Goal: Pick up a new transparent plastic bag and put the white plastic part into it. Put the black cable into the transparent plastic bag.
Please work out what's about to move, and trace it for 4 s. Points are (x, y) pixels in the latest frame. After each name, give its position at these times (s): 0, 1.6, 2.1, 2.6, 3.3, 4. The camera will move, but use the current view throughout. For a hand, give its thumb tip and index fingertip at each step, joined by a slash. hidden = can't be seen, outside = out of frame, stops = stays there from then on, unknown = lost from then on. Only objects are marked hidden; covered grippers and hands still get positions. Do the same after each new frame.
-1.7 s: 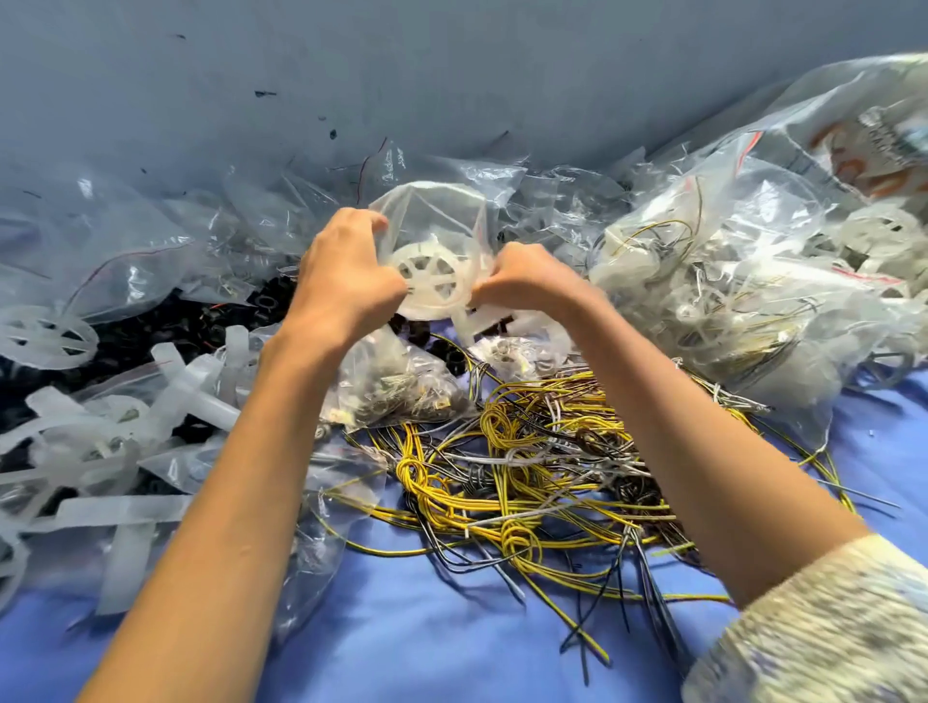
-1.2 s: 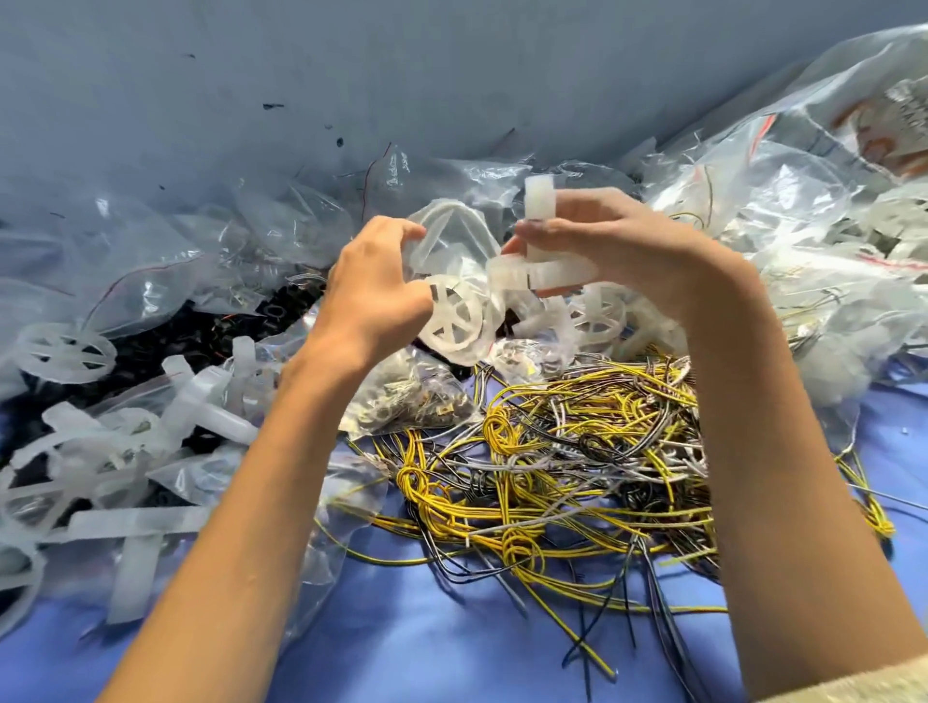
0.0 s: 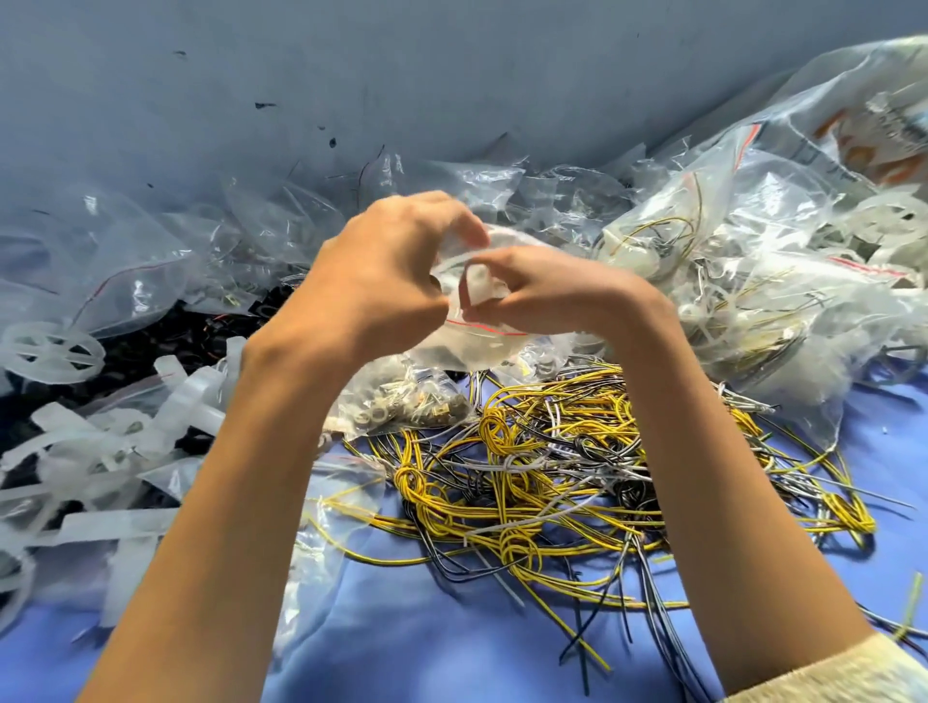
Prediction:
transparent zip bag with red stripe: (471, 316) (406, 425) (375, 429) (368, 414) (375, 424) (377, 428)
left hand: (427, 273)/(490, 236) (506, 320)/(536, 322) (451, 337)/(443, 327) (370, 357)/(365, 323) (407, 391)/(385, 346) (426, 394)/(397, 344)
right hand: (460, 308)/(446, 288) (430, 382)/(440, 384) (406, 401)/(400, 356) (487, 360)/(480, 349) (467, 387)/(448, 385) (451, 293)/(446, 287)

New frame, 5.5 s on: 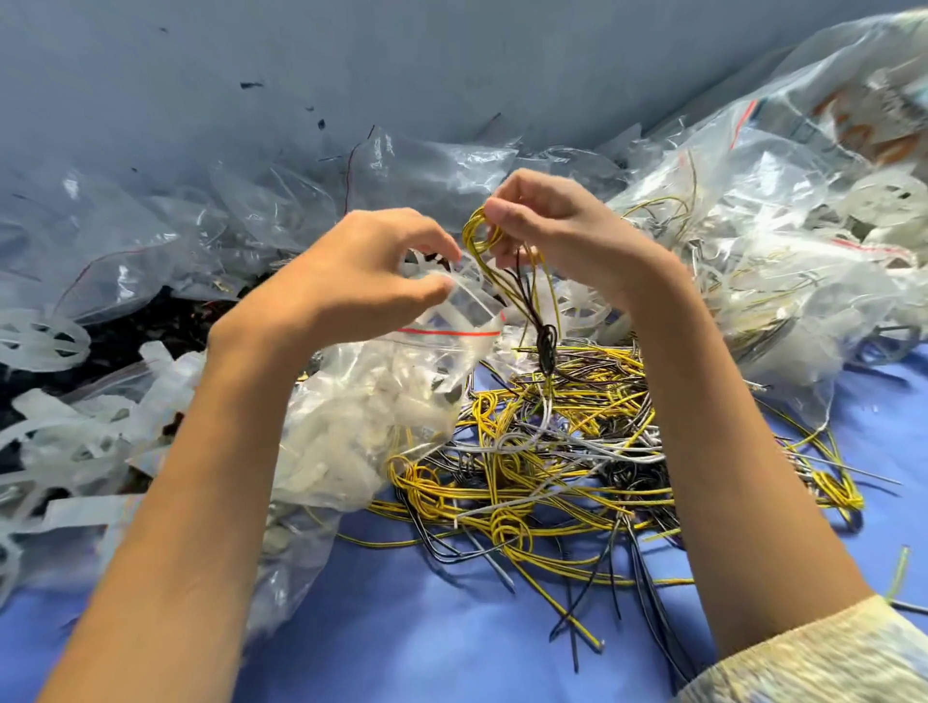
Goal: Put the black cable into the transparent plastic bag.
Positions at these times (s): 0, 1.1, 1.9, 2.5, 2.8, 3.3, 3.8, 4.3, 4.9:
transparent zip bag with red stripe: (377, 399) (386, 394) (400, 396) (396, 411) (403, 394) (395, 391) (391, 385) (392, 377) (395, 377)
knotted yellow cable: (490, 239) (412, 178) (468, 211) (507, 276) (464, 302) (370, 344) (370, 337) (366, 356) (374, 359)
left hand: (452, 277)/(468, 261) (409, 166)/(401, 171) (459, 216)/(453, 208) (480, 329)/(481, 307) (445, 270)/(465, 258) (448, 237)/(452, 232) (438, 215)/(444, 211) (432, 209)/(436, 213) (439, 236)/(444, 227)
right hand: (488, 208)/(488, 222) (538, 339)/(533, 296) (481, 232)/(467, 210) (530, 241)/(523, 253) (480, 284)/(468, 292) (424, 309)/(433, 326) (410, 307)/(405, 325) (439, 346)/(421, 341) (512, 300)/(513, 301)

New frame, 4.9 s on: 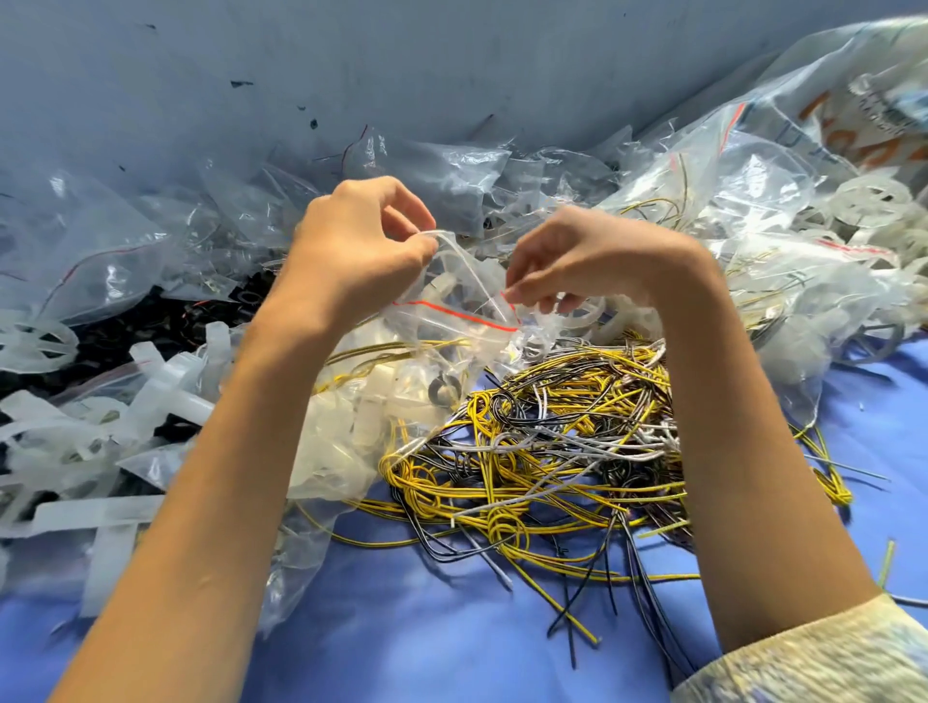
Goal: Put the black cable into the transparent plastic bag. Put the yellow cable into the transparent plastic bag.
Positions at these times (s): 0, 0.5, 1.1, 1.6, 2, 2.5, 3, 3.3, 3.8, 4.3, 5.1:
transparent zip bag with red stripe: (392, 377) (360, 359) (350, 364) (407, 400) (411, 388) (398, 382) (394, 387) (403, 391) (405, 387) (401, 391) (395, 379)
knotted yellow cable: (370, 359) (347, 374) (338, 374) (388, 359) (430, 347) (395, 353) (383, 360) (396, 353) (396, 355) (392, 354) (376, 361)
knotted gray cable: hidden hidden (522, 410) (518, 305) (491, 254) (451, 222) (455, 212) (500, 239) (474, 232) (486, 281) hidden
left hand: (435, 236)/(440, 227) (572, 399)/(582, 415) (494, 392)/(491, 400) (498, 287)/(512, 282) (468, 232)/(477, 220) (424, 202)/(420, 197) (438, 201)/(435, 211) (505, 263)/(484, 280) (481, 234)/(468, 256) (469, 287)/(473, 285) (450, 238)/(471, 243)
right hand: (507, 300)/(508, 301) (559, 376)/(555, 383) (510, 384)/(516, 381) (507, 339)/(501, 336) (495, 235)/(490, 307) (492, 269)/(514, 294) (501, 254)/(503, 302) (506, 241)/(494, 279) (519, 193)/(468, 216) (516, 269)/(501, 271) (414, 327)/(397, 328)

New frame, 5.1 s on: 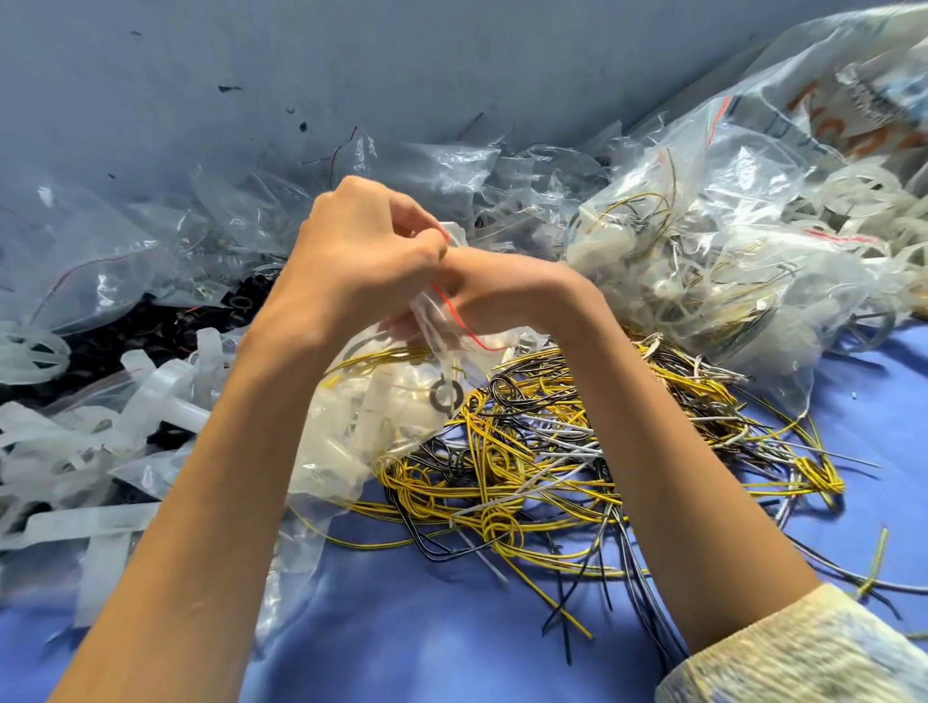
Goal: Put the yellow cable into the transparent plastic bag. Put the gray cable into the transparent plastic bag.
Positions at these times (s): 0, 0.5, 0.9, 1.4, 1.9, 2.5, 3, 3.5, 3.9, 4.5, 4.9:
transparent zip bag with red stripe: (384, 380) (377, 381) (380, 379) (374, 378) (375, 377) (374, 379) (387, 395) (374, 399) (364, 403) (369, 397) (372, 394)
knotted black cable: hidden hidden hidden hidden (504, 389) (489, 291) (467, 232) (471, 268) (464, 278) (457, 271) (435, 251)
left hand: (435, 237)/(458, 242) (420, 229)/(443, 233) (423, 226)/(443, 236) (407, 225)/(430, 235) (406, 226)/(427, 236) (388, 246)/(441, 224) (482, 270)/(454, 288) (435, 309)/(432, 323) (428, 325)/(413, 339) (463, 284)/(446, 302) (449, 256)/(441, 273)
right hand: (404, 327)/(387, 328) (403, 323)/(395, 318) (464, 331)/(441, 327) (478, 324)/(477, 316) (495, 393)/(479, 381) (481, 257)/(495, 281) (481, 203)/(480, 222) (495, 232)/(488, 246) (482, 230)/(476, 240) (474, 232)/(466, 246) (453, 234)/(444, 268)

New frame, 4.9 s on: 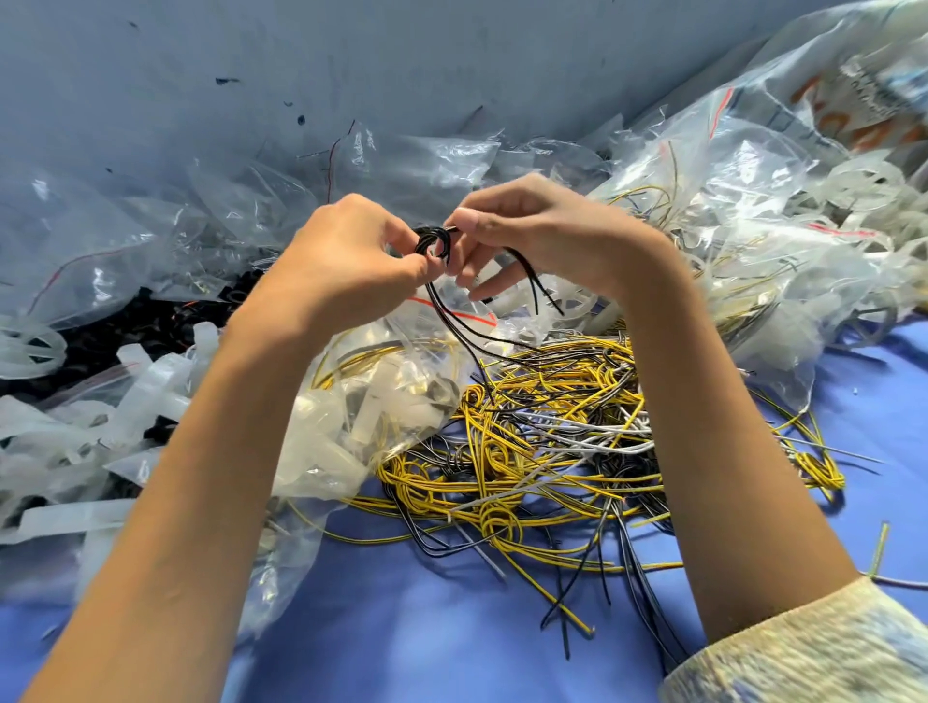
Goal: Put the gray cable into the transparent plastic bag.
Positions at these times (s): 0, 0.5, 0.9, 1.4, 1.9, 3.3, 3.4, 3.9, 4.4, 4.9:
knotted black cable: (434, 244) (427, 212) (425, 228) (424, 246) (437, 247) (360, 329) (356, 328) (347, 343) (350, 346) (341, 351)
left hand: (448, 249)/(440, 266) (437, 211)/(423, 226) (446, 260)/(427, 248) (429, 259)/(425, 248) (411, 260)/(423, 262) (399, 197)/(412, 190) (401, 196)/(414, 193) (403, 200)/(419, 193) (399, 198)/(411, 193) (393, 205)/(403, 200)
right hand: (452, 226)/(442, 261) (455, 210)/(415, 286) (457, 227)/(425, 270) (467, 230)/(447, 243) (494, 232)/(477, 233) (428, 301)/(425, 318) (434, 298)/(424, 322) (399, 329)/(385, 319) (420, 326)/(412, 325) (505, 265)/(472, 250)

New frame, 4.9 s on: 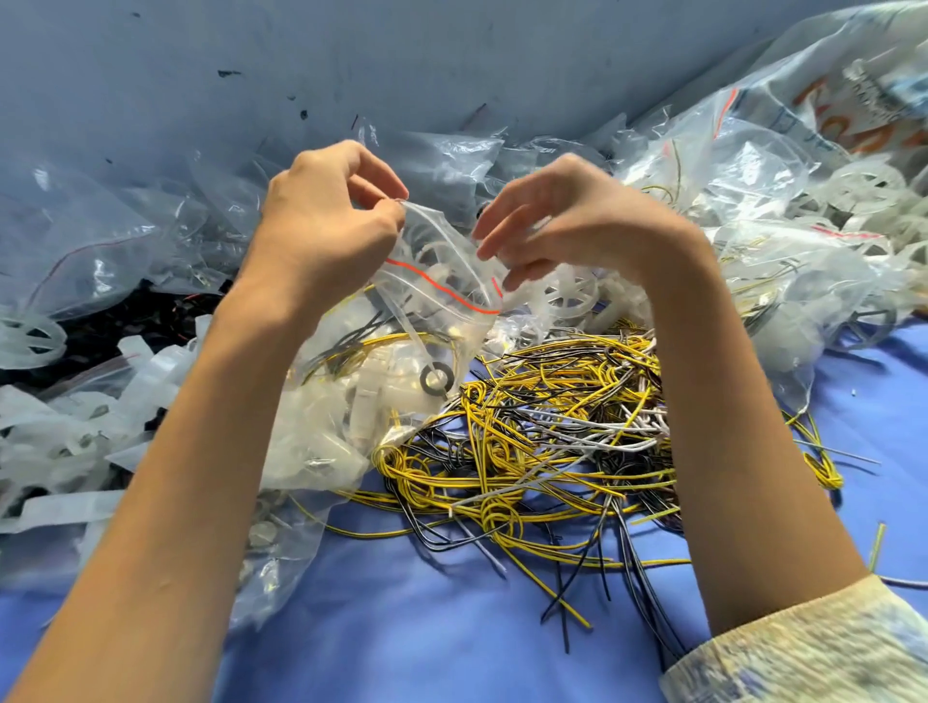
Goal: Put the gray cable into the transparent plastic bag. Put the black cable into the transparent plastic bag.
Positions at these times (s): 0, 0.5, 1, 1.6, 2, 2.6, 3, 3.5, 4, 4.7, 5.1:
transparent zip bag with red stripe: (370, 370) (323, 381) (324, 390) (370, 392) (375, 398) (377, 388) (375, 391) (373, 375) (371, 371) (362, 362) (361, 358)
knotted yellow cable: (355, 348) (337, 346) (342, 354) (357, 348) (361, 363) (363, 362) (354, 367) (359, 349) stops
knotted gray cable: (616, 429) (616, 429) (592, 405) (518, 240) (547, 223) (560, 186) (548, 180) (483, 171) (415, 303) (356, 315) (349, 315)
left hand: (398, 199)/(409, 195) (561, 374)/(580, 372) (561, 375)/(568, 383) (429, 227)/(435, 249) (484, 274)/(477, 290) (408, 279)/(427, 273) (408, 317)/(435, 294) (416, 248)/(441, 217) (406, 209)/(443, 203) (393, 193)/(432, 194) (414, 227)/(423, 204)
right hand: (509, 261)/(476, 246) (512, 246)/(506, 256) (511, 249)/(510, 262) (522, 294)/(510, 294) (540, 249)/(523, 252) (534, 212)/(537, 222) (496, 201)/(502, 214) (453, 182)/(472, 197) (408, 308)/(455, 327) (433, 283)/(399, 267) (457, 272)/(436, 285)

